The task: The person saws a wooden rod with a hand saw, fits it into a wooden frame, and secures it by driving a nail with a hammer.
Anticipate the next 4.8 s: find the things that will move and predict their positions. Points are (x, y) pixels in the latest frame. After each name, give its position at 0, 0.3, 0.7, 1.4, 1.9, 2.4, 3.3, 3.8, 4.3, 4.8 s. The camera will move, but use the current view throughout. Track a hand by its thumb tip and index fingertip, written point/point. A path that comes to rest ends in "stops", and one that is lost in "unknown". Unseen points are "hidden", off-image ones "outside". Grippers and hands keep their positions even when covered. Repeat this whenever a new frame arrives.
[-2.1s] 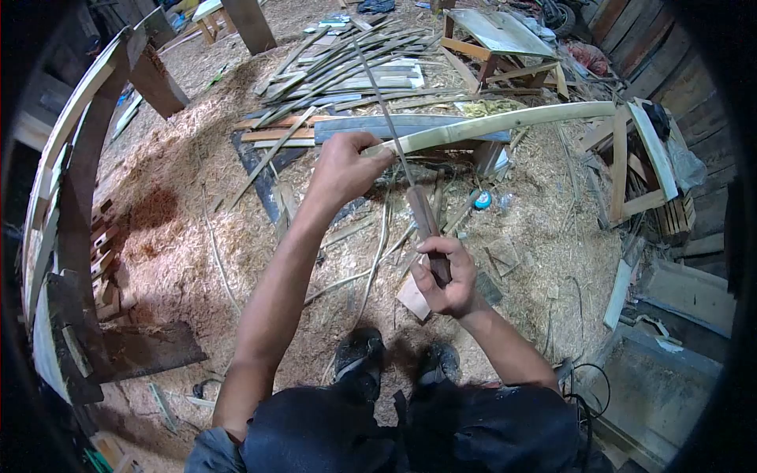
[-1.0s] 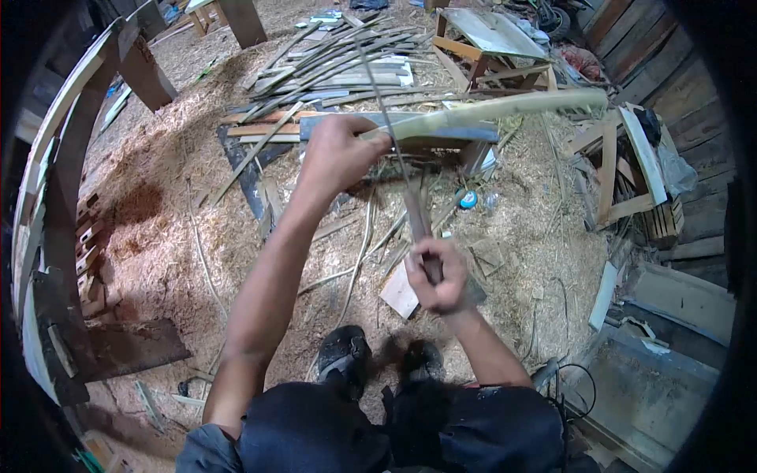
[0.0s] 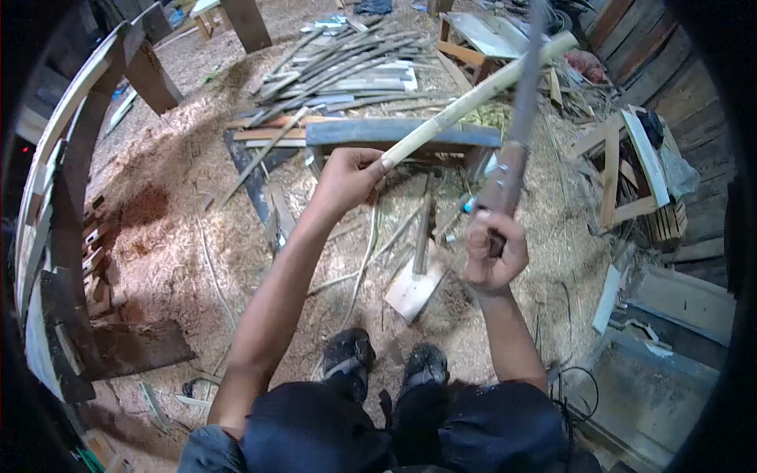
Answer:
pale wooden rod: (473, 98) (424, 6) hidden hidden hidden (37, 331) (37, 336) stops
hand saw with wooden handle: (518, 136) (508, 69) hidden (18, 211) hidden hidden hidden hidden (46, 379) hidden
left hand: (389, 164)/(392, 160) (413, 83)/(423, 80) outside unknown
right hand: (465, 227)/(475, 214) (435, 133)/(457, 104) unknown

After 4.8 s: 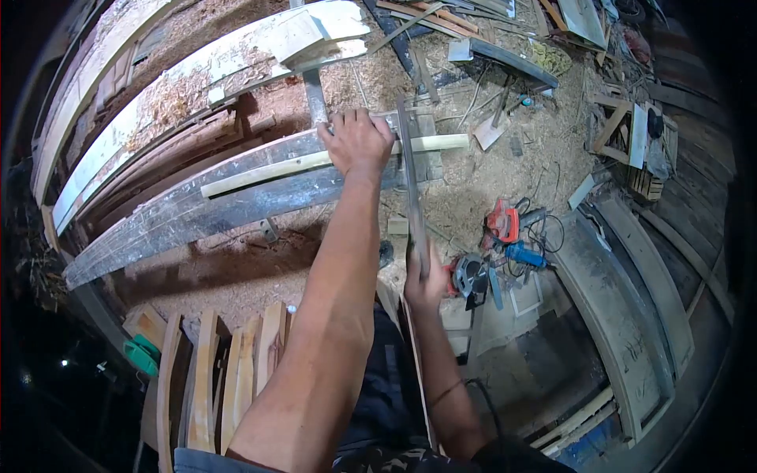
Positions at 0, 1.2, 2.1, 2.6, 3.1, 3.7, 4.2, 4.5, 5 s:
pale wooden rod: (319, 160) (323, 181) stops
hand saw with wooden handle: (413, 195) (412, 175) (413, 169) (415, 224) (411, 176) (417, 215) (412, 182) (410, 172) (411, 179)
left hand: (370, 119)/(361, 118) (377, 128)/(355, 113) (390, 150)/(381, 128) (391, 176)/(398, 161) (391, 175)/(396, 163) (388, 179)/(397, 167) (386, 176)/(393, 165) (388, 175)/(396, 164) (391, 163)/(393, 150)
right hand: (412, 254)/(424, 231) (415, 228)/(428, 208) (416, 217)/(419, 195) (420, 269)/(426, 245) (412, 230)/(415, 210) (423, 270)/(425, 251) (413, 242)/(415, 223) (415, 233)/(418, 213) (412, 231)/(420, 210)

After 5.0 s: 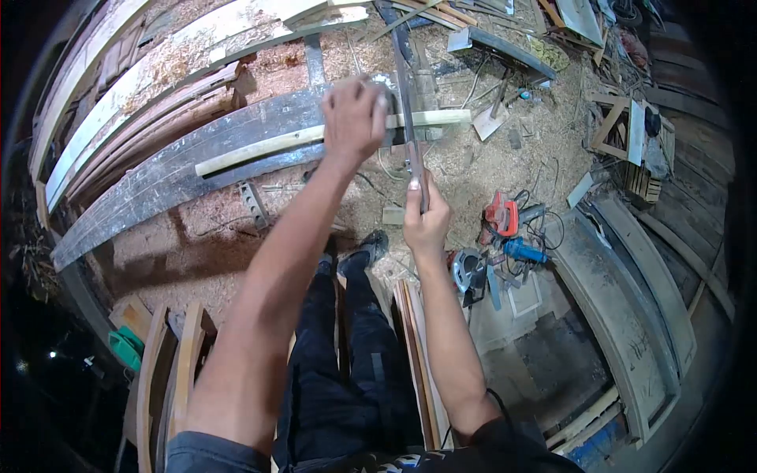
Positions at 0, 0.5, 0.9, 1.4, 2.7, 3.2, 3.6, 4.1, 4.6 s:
pale wooden rod: (316, 134) (320, 127) (321, 132) (320, 133) (326, 132) (327, 133) (334, 130) (335, 118) (380, 98)
hand saw with wooden handle: (409, 132) (409, 145) (409, 133) (414, 132) (424, 210) (410, 125) (436, 157) (442, 186) (474, 164)
left hand: (388, 117)/(390, 107) (376, 87)/(356, 73) (374, 86)/(354, 72) (371, 85)/(353, 71) (371, 81)/(359, 73) (369, 82)/(357, 75) (367, 68)/(360, 74) (389, 68)/(383, 66) (436, 73)/(437, 59)
right hand: (411, 186)/(419, 168) (403, 200)/(421, 200) (415, 176)/(426, 169) (419, 183)/(425, 165) (423, 236)/(437, 223) (416, 172)/(427, 167) (446, 197)/(453, 194) (439, 236)/(445, 232) (466, 230)/(472, 218)

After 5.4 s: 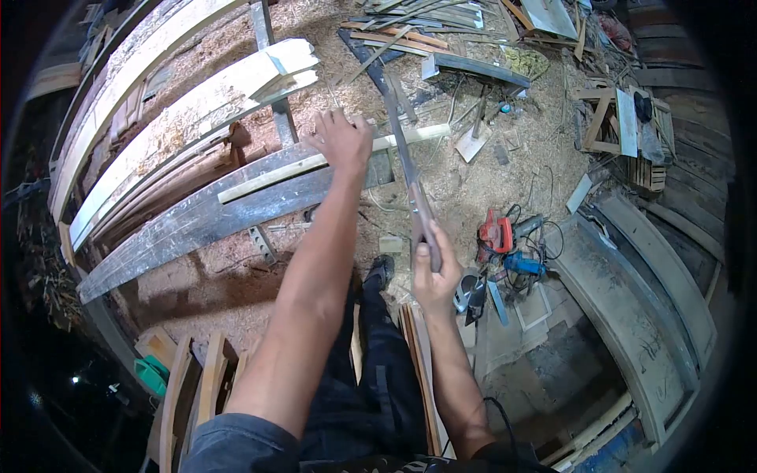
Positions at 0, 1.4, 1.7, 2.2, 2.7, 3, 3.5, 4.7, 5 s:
pale wooden rod: (322, 161) (320, 161) (320, 162) (319, 155) (316, 160) (307, 156) (310, 165) (305, 155) (306, 154)
hand saw with wooden handle: (410, 177) (406, 191) (402, 184) (398, 164) (394, 156) (378, 153) (395, 189) (394, 206) (389, 192)
left hand: (352, 117)/(333, 106) (360, 123)/(353, 124) (361, 124)/(354, 126) (366, 124)/(354, 123) (358, 118)/(348, 122) (342, 118)/(337, 117) (350, 124)/(345, 130) (364, 149)/(363, 134) (362, 151)/(364, 137)
right hand: (422, 243)/(438, 218) (410, 240)/(411, 244) (405, 239)/(406, 248) (393, 220)/(394, 231) (392, 210)/(394, 222) (379, 210)/(383, 220) (395, 248)/(398, 259) (396, 248)/(397, 260) (390, 242)/(390, 254)

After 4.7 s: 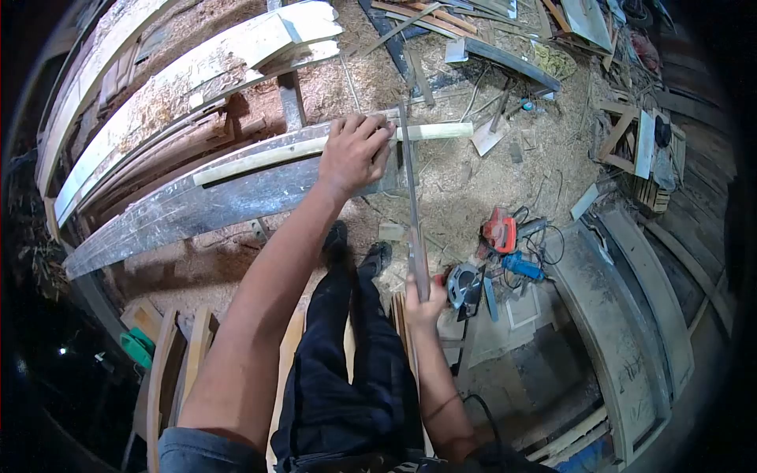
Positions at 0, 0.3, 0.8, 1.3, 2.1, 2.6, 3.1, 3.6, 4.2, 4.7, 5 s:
hand saw with wooden handle: (415, 215) (412, 199) (410, 155) (415, 219) (416, 152) (409, 146) (425, 198) (476, 105) (465, 169) (436, 192) (436, 184)
left hand: (388, 146)/(390, 128) (385, 147)/(390, 131) (386, 145)/(390, 128) (384, 145)/(390, 128) (389, 154)/(396, 137) (379, 110)/(365, 115) (372, 107)/(364, 115) (376, 104)/(368, 107) (391, 150)/(393, 129) (394, 127)/(386, 103) (380, 110)/(365, 105)
right hand: (414, 265)/(412, 275) (408, 258)/(406, 269) (409, 222)/(407, 232) (414, 273)/(413, 281) (407, 217)/(405, 227) (404, 208)/(406, 225) (430, 257)/(429, 267) (443, 156)/(437, 171) (443, 216)/(441, 208) (428, 255)/(424, 263) (432, 246)/(430, 261)

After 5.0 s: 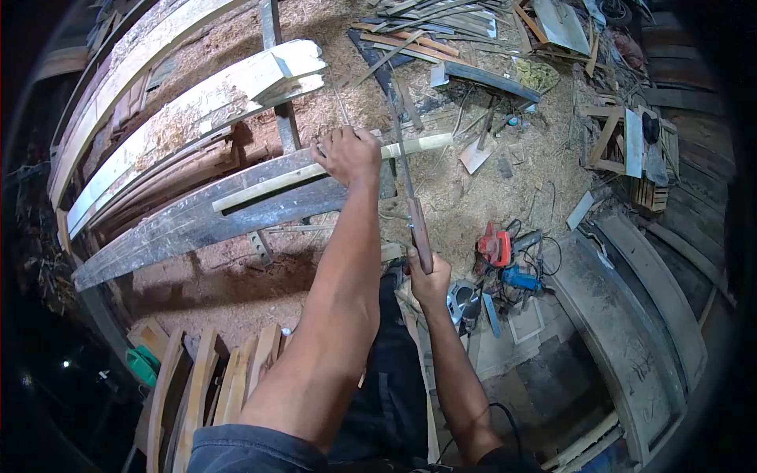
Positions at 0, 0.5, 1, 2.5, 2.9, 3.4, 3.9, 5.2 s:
hand saw with wooden handle: (410, 193) (400, 196) (401, 198) (401, 184) (400, 180) (397, 187) (396, 191) (399, 194)
right hand: (410, 248)/(410, 264) (401, 250)/(403, 264) (402, 252)/(404, 266) (401, 241)/(403, 254) (399, 239)/(401, 253) (389, 242)/(389, 251) (386, 241)/(388, 259) (391, 246)/(393, 262)

